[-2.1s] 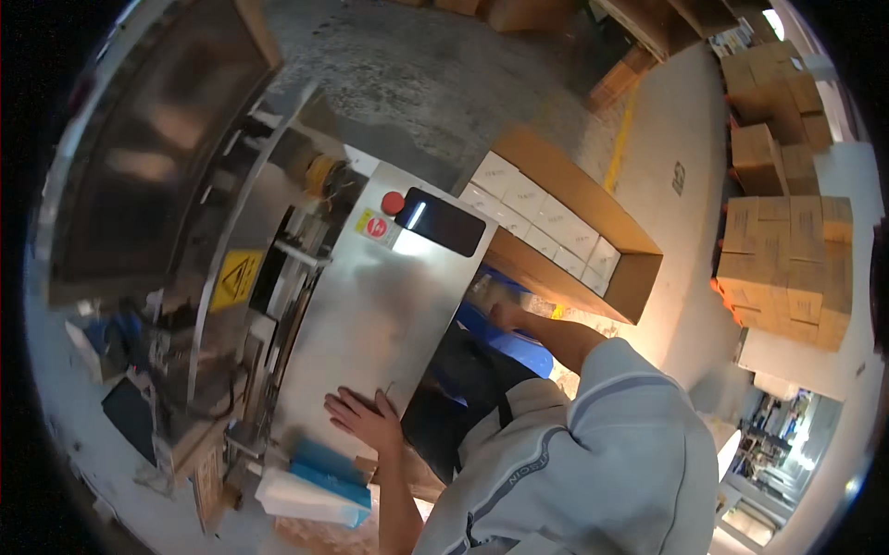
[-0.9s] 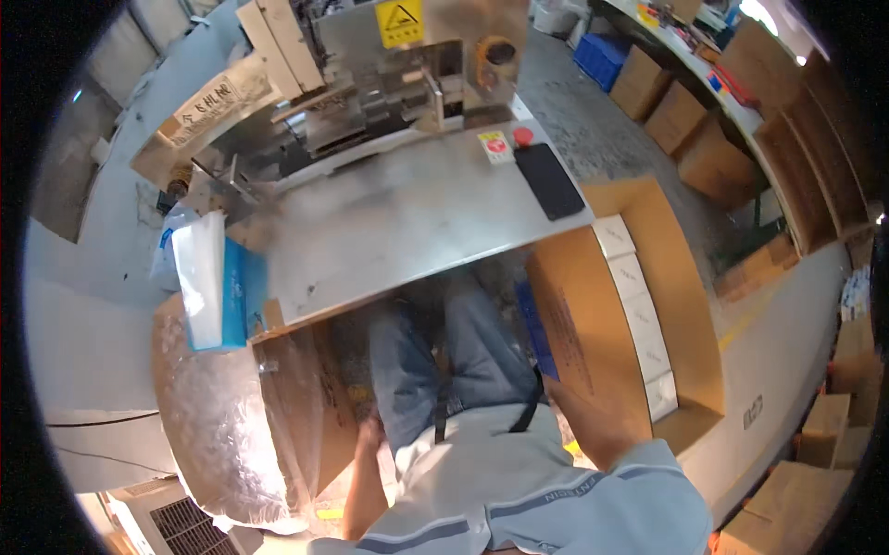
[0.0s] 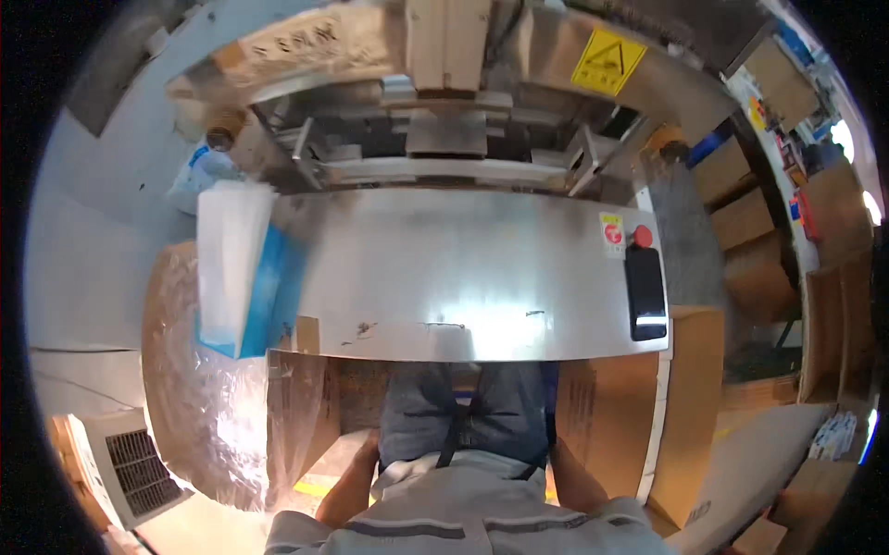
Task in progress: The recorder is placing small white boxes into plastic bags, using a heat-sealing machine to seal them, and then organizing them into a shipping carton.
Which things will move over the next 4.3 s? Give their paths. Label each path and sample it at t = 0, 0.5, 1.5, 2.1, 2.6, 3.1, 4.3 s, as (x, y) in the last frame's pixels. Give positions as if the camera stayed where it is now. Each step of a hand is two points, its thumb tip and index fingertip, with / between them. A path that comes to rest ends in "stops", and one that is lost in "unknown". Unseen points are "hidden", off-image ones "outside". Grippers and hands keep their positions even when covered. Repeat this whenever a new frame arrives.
clear plastic bag: hidden hidden (296, 266) (492, 421) (476, 422) (484, 427) (469, 408)
left hand: (387, 426)/(399, 430) (218, 263)/(216, 250) (274, 289)/(278, 279) (474, 415)/(473, 410) (453, 389)/(444, 393) (486, 422)/(495, 401) (441, 402)/(428, 394)
right hand: (528, 413)/(518, 413) (596, 402)/(586, 405) (513, 405)/(525, 379) (521, 405)/(522, 400) (513, 411)/(521, 406) (498, 416)/(500, 407) (518, 420)/(518, 410)

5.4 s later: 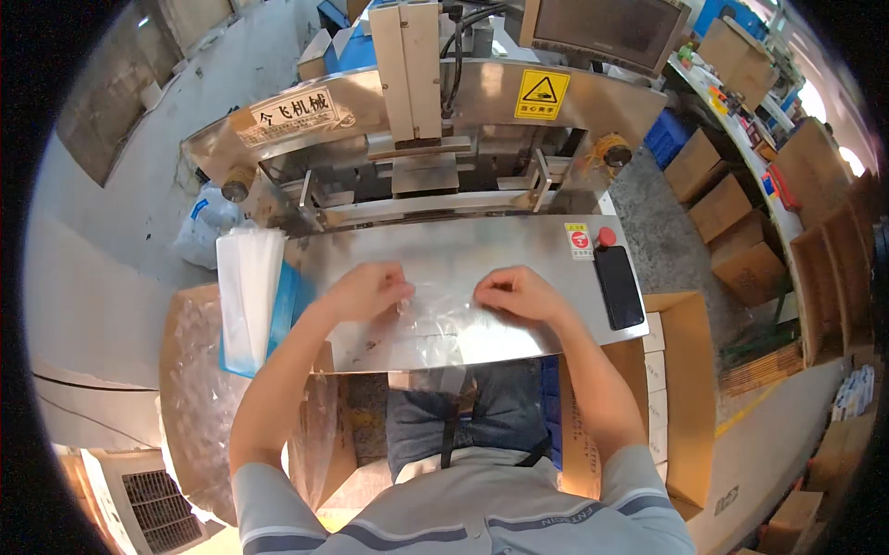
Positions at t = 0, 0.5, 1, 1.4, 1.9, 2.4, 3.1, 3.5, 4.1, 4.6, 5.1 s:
clear plastic bag: (438, 326) (414, 258) (410, 247) (431, 242) (427, 246) (424, 244) (424, 242) (427, 241) (427, 242) (427, 234) (428, 231)
left hand: (411, 292)/(397, 293) (414, 199)/(393, 205) (415, 191)/(403, 180) (457, 313)/(433, 278) (456, 314)/(429, 285) (458, 313)/(431, 284) stops
right hand: (483, 297)/(482, 301) (462, 209)/(465, 216) (442, 213)/(443, 184) (444, 212)/(446, 183) (440, 215)/(446, 184) (435, 214)/(443, 184) unknown

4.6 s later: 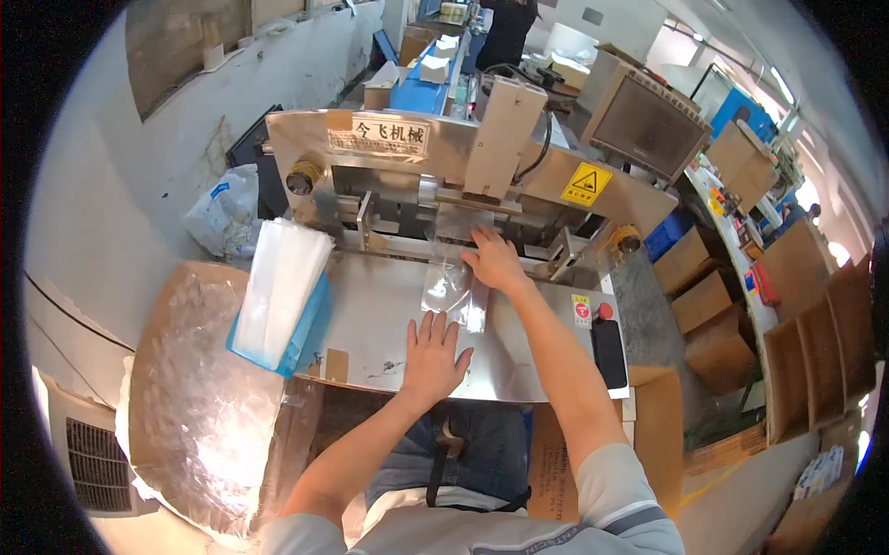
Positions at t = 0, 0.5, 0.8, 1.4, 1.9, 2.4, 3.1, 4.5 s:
white square pack with printed logo: hidden hidden hidden (460, 277) (460, 277) (462, 297) (511, 373) (560, 348)
left hand: (471, 352)/(456, 325) (471, 351)/(456, 325) (470, 355)/(458, 323) (462, 341)/(425, 303) (448, 330)/(415, 299) (440, 309)/(432, 285) (499, 355)/(490, 327) (230, 375)/(212, 357)
right hand: (467, 255)/(477, 231) (469, 249)/(480, 226) (469, 243)/(479, 226) (506, 272)/(510, 259) (512, 334)/(515, 322) (494, 297)/(493, 288) (533, 371)/(521, 359) (569, 362)/(570, 347)

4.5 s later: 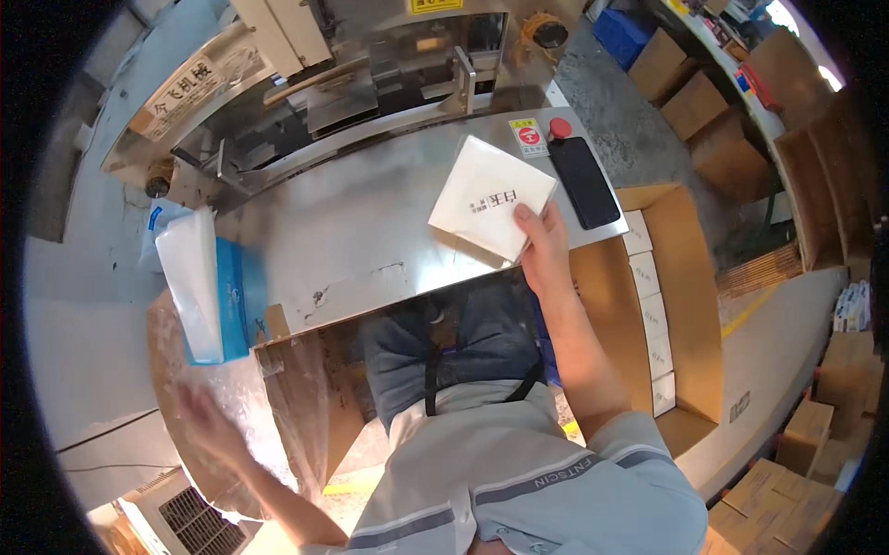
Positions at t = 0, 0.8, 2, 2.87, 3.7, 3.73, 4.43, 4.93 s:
white square pack with printed logo: (490, 200) (689, 293) (644, 221) stops
clear plastic bag: hidden hidden hidden hidden (447, 342) (448, 341) (446, 312) (436, 313)
left hand: (204, 388)/(187, 381) (468, 243)/(453, 204) (472, 249)/(460, 225) (173, 250)/(172, 258) (423, 308)/(418, 309) (424, 307)/(419, 309) (441, 326)/(436, 318) (401, 325)/(394, 322)
right hand: (524, 209)/(527, 189) (699, 304)/(690, 296) (629, 224)/(629, 217) (616, 247)/(625, 238) (458, 290)/(463, 286) (458, 287)/(463, 282) (472, 322)/(477, 314) (488, 334)/(487, 324)

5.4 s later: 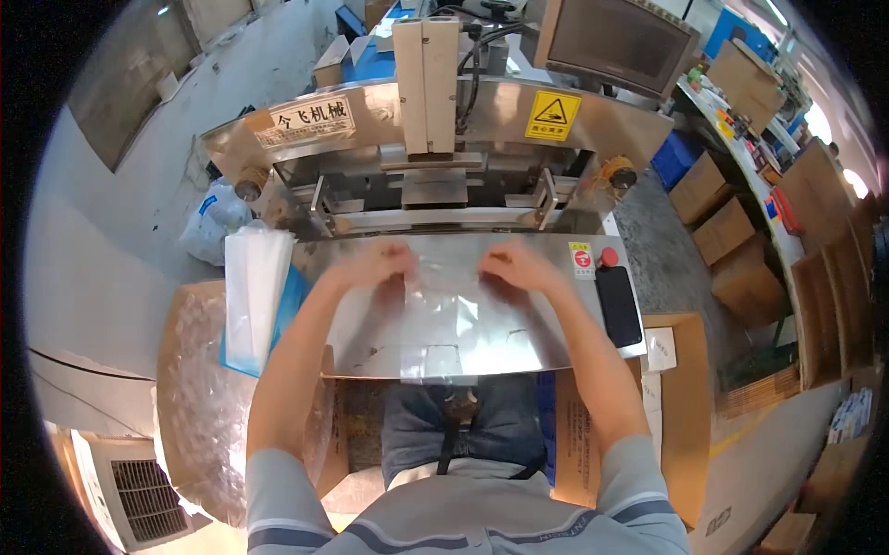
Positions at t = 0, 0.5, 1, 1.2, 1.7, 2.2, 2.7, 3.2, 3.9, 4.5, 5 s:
clear plastic bag: (443, 314) (424, 256) (437, 255) (441, 255) (440, 244) hidden hidden hidden hidden hidden hidden
white square pack with printed logo: hidden hidden hidden hidden hidden (432, 248) (432, 248) (433, 249) (427, 342) (602, 366) (695, 403)
left hand: (419, 262)/(414, 272) (427, 187)/(420, 183) (463, 326)/(438, 296) (467, 325)/(440, 295) (460, 326)/(431, 296) (442, 316)/(396, 288) (442, 316)/(398, 288) (419, 251)/(407, 235) (393, 322)/(400, 303) (413, 205)/(408, 208) (398, 274)/(397, 272)
right hand: (486, 266)/(488, 267) (447, 202)/(451, 184) (448, 220)/(452, 189) (453, 218)/(458, 189) (446, 203)/(454, 181) (459, 202)/(469, 180) (503, 287)/(509, 267) (457, 242)/(469, 224) (482, 322)/(482, 304) (629, 371)/(626, 354) (702, 414)/(699, 410)

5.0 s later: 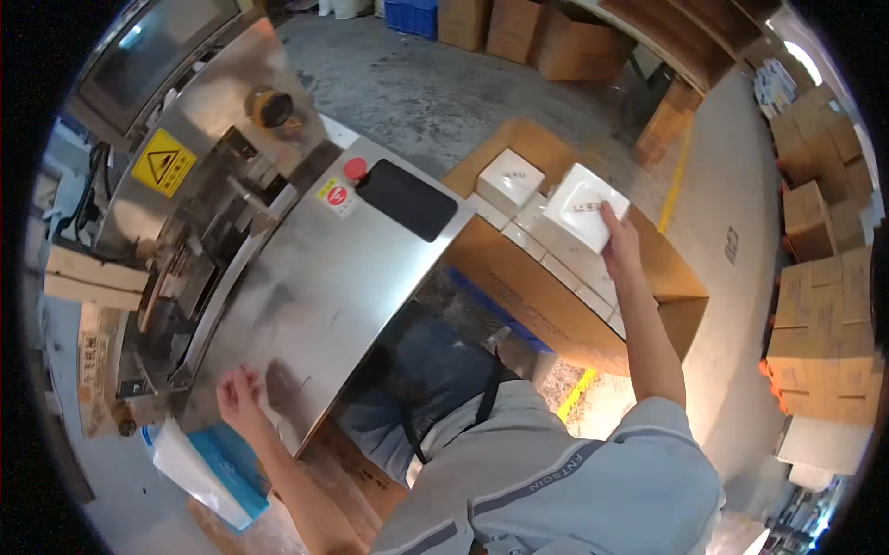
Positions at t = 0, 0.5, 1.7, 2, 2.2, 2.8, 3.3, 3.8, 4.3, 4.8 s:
white square pack with printed logo: (585, 208) (485, 208) (492, 211) (492, 211) (492, 211) hidden hidden hidden hidden hidden
clear plastic bag: hidden hidden hidden hidden hidden (173, 427) (366, 436) (362, 427) (388, 436) (355, 437)
left hand: (240, 372)/(240, 370) (276, 436)/(276, 434) (208, 469)/(190, 476) (185, 488)/(177, 488) (186, 476)/(181, 475) (199, 465)/(188, 454) (351, 447)/(351, 445) (354, 435)/(323, 417) (357, 437)/(355, 437) (324, 450)/(324, 447)
right hand: (607, 206)/(604, 202) (499, 226)/(498, 238) (495, 264)/(505, 231) (476, 264)/(483, 232) (500, 260)/(510, 226) (470, 254)/(474, 214) (351, 392)/(352, 385) (371, 405)/(369, 400) (402, 414)/(400, 404) (373, 391)/(371, 392)

